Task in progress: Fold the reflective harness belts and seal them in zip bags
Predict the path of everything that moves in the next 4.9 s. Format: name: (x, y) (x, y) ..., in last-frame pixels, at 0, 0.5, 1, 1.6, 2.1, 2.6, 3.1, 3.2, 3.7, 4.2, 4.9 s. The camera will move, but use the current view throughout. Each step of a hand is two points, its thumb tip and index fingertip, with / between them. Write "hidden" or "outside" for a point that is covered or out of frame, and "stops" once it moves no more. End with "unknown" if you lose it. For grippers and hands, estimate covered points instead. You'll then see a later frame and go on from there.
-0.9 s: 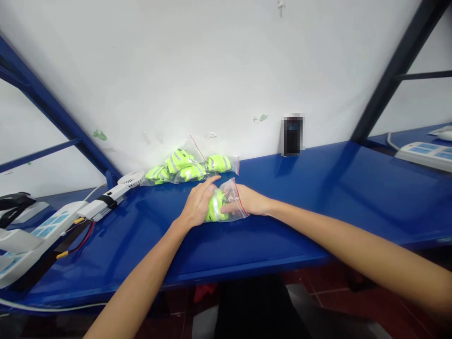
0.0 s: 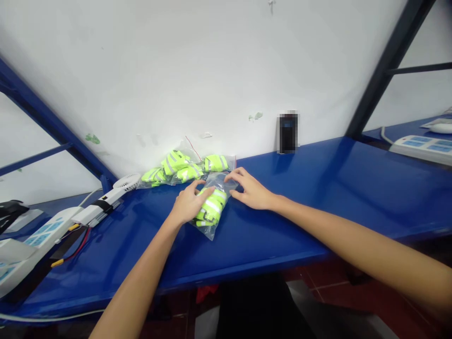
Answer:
zip bag with folded neon reflective harness belt: (213, 204) (238, 223) (232, 220) (227, 214) (231, 222) (231, 223) (231, 223) (231, 223) (228, 224) (226, 219) (224, 217)
left hand: (213, 187)/(208, 182) (220, 205)/(228, 189) (222, 200)/(213, 173) (214, 184)/(214, 184) (223, 189)/(220, 192) (221, 189)/(221, 190) (222, 190)/(222, 191) (224, 191)/(224, 191) (223, 191)/(221, 193) (214, 187)/(211, 192) (212, 188)/(210, 193)
right hand: (232, 192)/(224, 182) (230, 189)/(232, 186) (232, 192)/(231, 193) (239, 183)/(237, 190) (230, 193)/(229, 193) (232, 192)/(229, 193) (228, 192)/(226, 195) (228, 192)/(226, 195) (228, 193)/(235, 196) (235, 191)/(245, 192) (240, 191)/(253, 192)

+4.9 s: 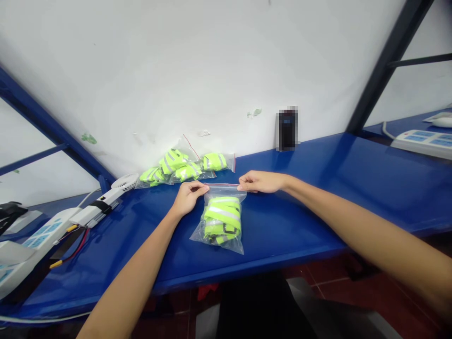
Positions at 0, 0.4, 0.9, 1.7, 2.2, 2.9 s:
zip bag with folded neon reflective harness belt: (222, 217) (222, 217) (221, 217) (223, 221) (218, 214) (204, 196)
left hand: (210, 187)/(208, 192) (210, 185)/(208, 194) (212, 187)/(211, 193) (206, 180)/(210, 180) (189, 174)/(195, 177) (230, 198)/(222, 203)
right hand: (237, 190)/(252, 191) (234, 180)/(237, 192) (234, 191)/(239, 194) (234, 191)/(238, 198) (230, 182)/(231, 187) (226, 193)/(232, 201)

